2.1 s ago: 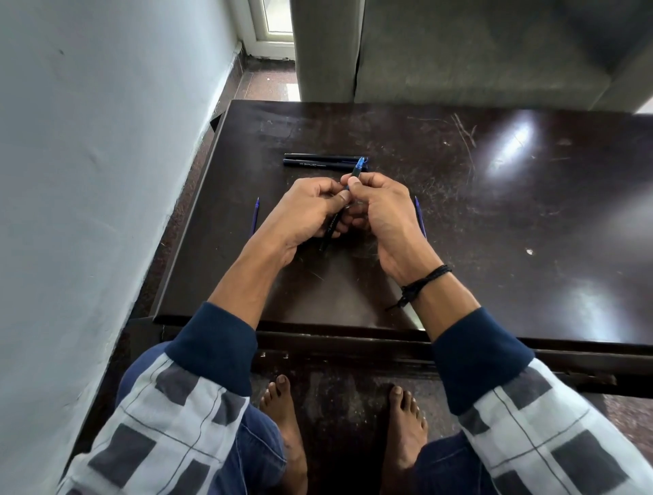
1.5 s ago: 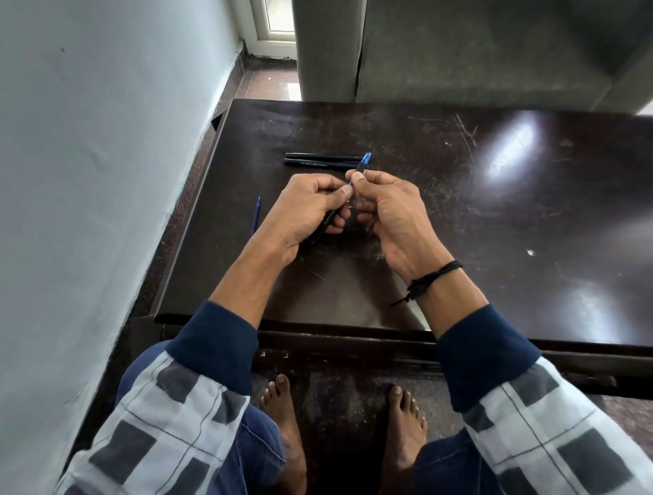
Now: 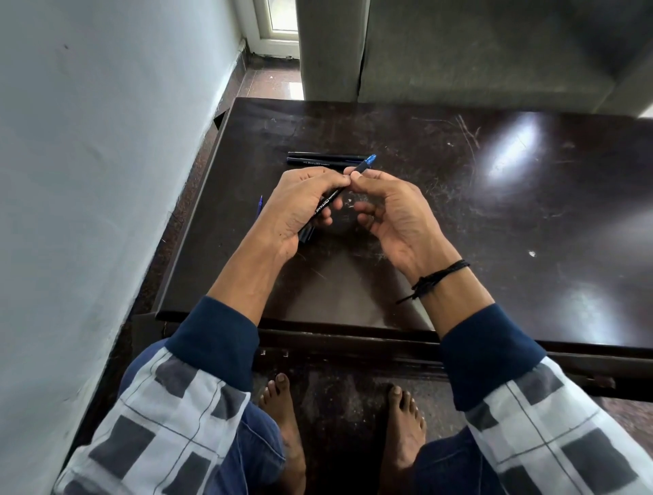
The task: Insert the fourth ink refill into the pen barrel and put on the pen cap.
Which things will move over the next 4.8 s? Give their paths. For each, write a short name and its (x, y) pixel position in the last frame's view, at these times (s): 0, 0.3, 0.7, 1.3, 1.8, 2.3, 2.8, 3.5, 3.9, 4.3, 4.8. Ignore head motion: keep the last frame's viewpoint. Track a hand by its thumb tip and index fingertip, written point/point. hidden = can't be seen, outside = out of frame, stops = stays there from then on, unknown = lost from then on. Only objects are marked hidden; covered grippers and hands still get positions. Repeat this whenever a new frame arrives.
black pen barrel: (325, 203) (328, 203) (332, 191) stops
black pen grip with blue tip: (364, 165) (367, 174) (370, 180) (362, 187) (359, 188) (360, 191) (361, 191) (367, 189) (363, 189) (372, 186) (373, 184)
left hand: (344, 178)/(348, 191) (350, 185)/(350, 195) (352, 190)/(349, 180) (351, 188)/(349, 177) (349, 190)/(348, 179) (348, 192)/(350, 181) (350, 192)/(350, 181) (347, 192)/(345, 184) (351, 192)/(347, 183) stops
right hand: (353, 177)/(347, 172) (362, 176)/(362, 169) (362, 178)/(364, 180) (358, 177)/(361, 183) (355, 175)/(358, 185) (356, 171)/(358, 199) (359, 167)/(358, 201) (351, 180)/(354, 189) (356, 166)/(356, 199) (355, 174)/(357, 189) (360, 171)/(364, 189)

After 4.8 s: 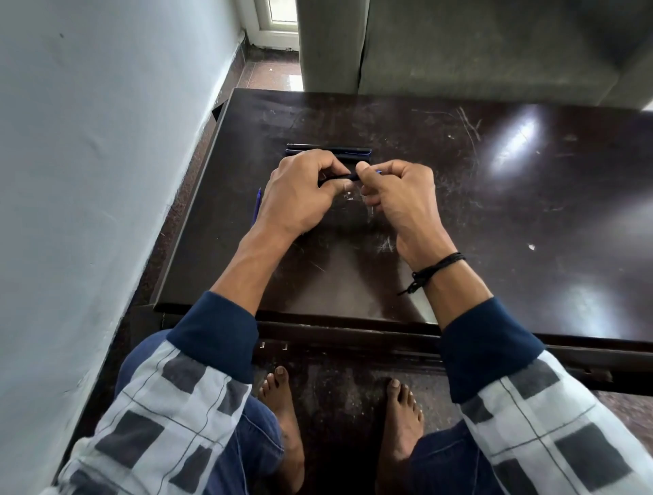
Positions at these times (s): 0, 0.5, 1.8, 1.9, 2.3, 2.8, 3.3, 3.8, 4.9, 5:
black pen barrel: (328, 179) (327, 181) (330, 179) (331, 181) (338, 181) (309, 170) (312, 179) (291, 170) (319, 196) (320, 198)
black pen grip with blue tip: (371, 175) (362, 181) (373, 172) (375, 175) (362, 182) (336, 158) (338, 172) (311, 160) (337, 195) (338, 197)
black pen cap: (305, 223) (305, 223) (305, 223) (305, 223) (305, 223) (305, 223) (305, 223) (300, 226) (358, 190) (355, 193)
left hand: (350, 179)/(346, 173) (352, 184)/(349, 176) (354, 181)/(350, 174) (355, 182)/(352, 177) (353, 186)/(347, 181) (326, 169)/(323, 167) (328, 177)/(327, 174) (305, 166)/(301, 167) (324, 203)/(324, 195) (326, 205)/(327, 197)
right hand: (358, 161)/(363, 179) (356, 165)/(360, 180) (355, 162)/(357, 178) (356, 165)/(361, 182) (360, 168)/(365, 186) (381, 202)/(385, 193) (406, 216)/(408, 204) (307, 234)/(296, 204) (362, 195)/(349, 184) (359, 198)/(347, 186)

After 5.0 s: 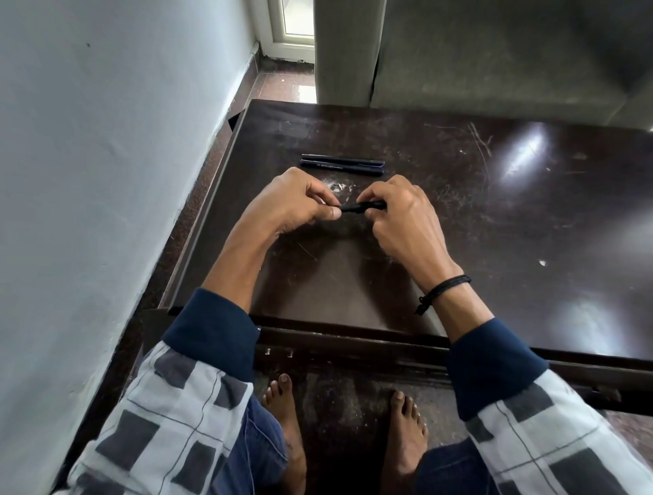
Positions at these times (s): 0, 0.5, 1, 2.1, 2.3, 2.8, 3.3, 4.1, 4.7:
black pen barrel: (335, 208) (333, 201) (338, 197) (318, 206) (319, 206) (341, 204) (336, 196) stops
black pen grip with blue tip: (352, 208) (346, 203) (370, 182) (362, 192) (366, 192) (367, 204) stops
black pen cap: (372, 205) (368, 204) (382, 214) (385, 194) (389, 191) (394, 192) hidden hidden (391, 188)
left hand: (340, 215)/(341, 208) (326, 208)/(333, 194) (345, 195)/(356, 191) (344, 198)/(345, 208) (347, 195)/(349, 209) (357, 206)/(357, 208) stops
right hand: (373, 209)/(361, 197) (363, 206)/(357, 196) (382, 208)/(363, 192) (353, 187)/(354, 196) (354, 187)/(356, 194) (362, 194)/(370, 199) (363, 179)/(366, 204) (365, 190)/(369, 201) (368, 209)/(367, 184)

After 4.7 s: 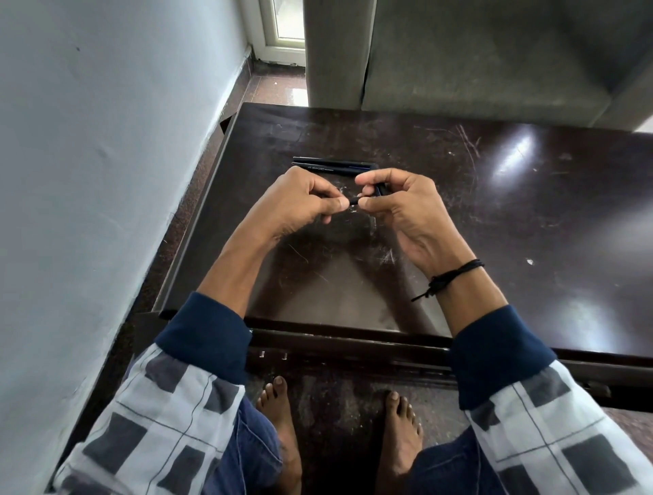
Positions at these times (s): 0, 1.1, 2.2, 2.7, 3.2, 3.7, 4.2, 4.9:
black pen grip with blue tip: (358, 201) (394, 181) (442, 228) (426, 211) (444, 212) (448, 236) (358, 250) (364, 246)
black pen cap: (381, 190) hidden hidden hidden hidden hidden (361, 227) (366, 217)
dark ink refill with clear end: hidden (355, 186) (437, 245) (436, 241) stops
left hand: (347, 203)/(346, 205) (328, 191)/(332, 206) (338, 207)/(339, 212) (314, 195)/(323, 191) (280, 165)/(283, 159) (289, 168)/(291, 164) (263, 176)/(263, 171) (267, 175)/(267, 172)
right hand: (358, 211)/(357, 186) (399, 184)/(397, 168) (431, 220)/(439, 227) (417, 200)/(425, 207) (450, 200)/(441, 201) (444, 228)/(447, 230) (353, 240)/(344, 240) (354, 222)/(350, 218)

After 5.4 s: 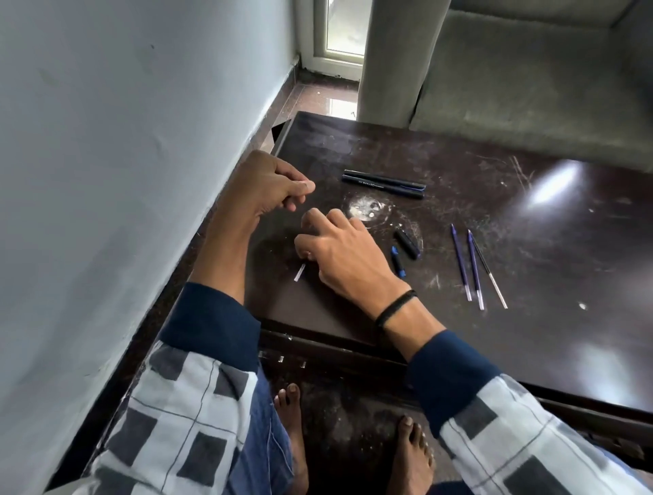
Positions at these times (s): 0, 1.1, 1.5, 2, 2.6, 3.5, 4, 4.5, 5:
black pen barrel: hidden (330, 226) (332, 228) (334, 229) (339, 227) (339, 226) (349, 226) (358, 213) (360, 210)
black pen grip with blue tip: (398, 261) (398, 261) (398, 261) (398, 261) (410, 261) (402, 215) (386, 220) stops
blue ink refill: (304, 263) (373, 220) (371, 224) (374, 225) (378, 221) (378, 218) hidden hidden hidden
left hand: (310, 185)/(310, 187) (350, 228)/(351, 226) (360, 228)/(362, 227) (362, 232)/(362, 230) (360, 227)/(358, 229) (363, 224)/(362, 225) (368, 227)/(369, 223) (377, 229)/(376, 221) (380, 228)/(380, 219)
right hand: (316, 247)/(307, 256) (387, 221)/(378, 219) (381, 225)/(373, 221) (382, 222)/(378, 218) (405, 253)/(406, 246) (415, 209)/(417, 207) (393, 224)/(393, 218) (388, 218)/(389, 225) (383, 210)/(389, 234)

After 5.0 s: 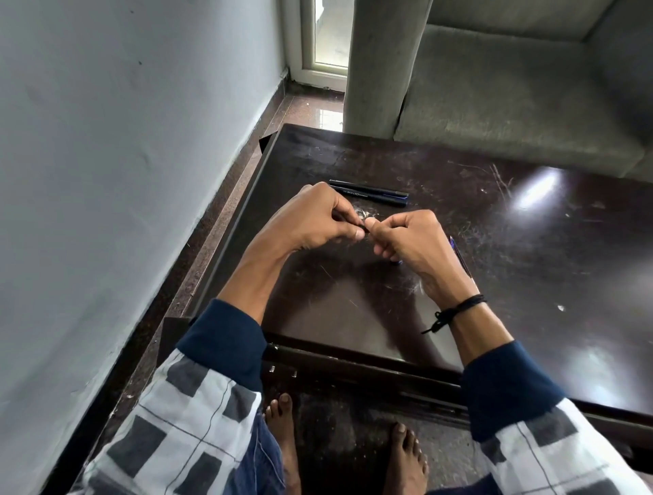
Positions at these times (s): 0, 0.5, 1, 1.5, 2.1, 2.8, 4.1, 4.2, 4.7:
black pen cap: (395, 258) (395, 258) (395, 258) (395, 258) (395, 258) (395, 258) (395, 217) (394, 218) (386, 224)
right hand: (364, 219)/(371, 243) (363, 218)/(370, 232) (372, 207)/(375, 240) (365, 211)/(371, 235) (370, 204)/(371, 240) (373, 213)/(377, 240) (401, 223)/(382, 212) (402, 223)/(382, 212) (384, 230)/(368, 219)

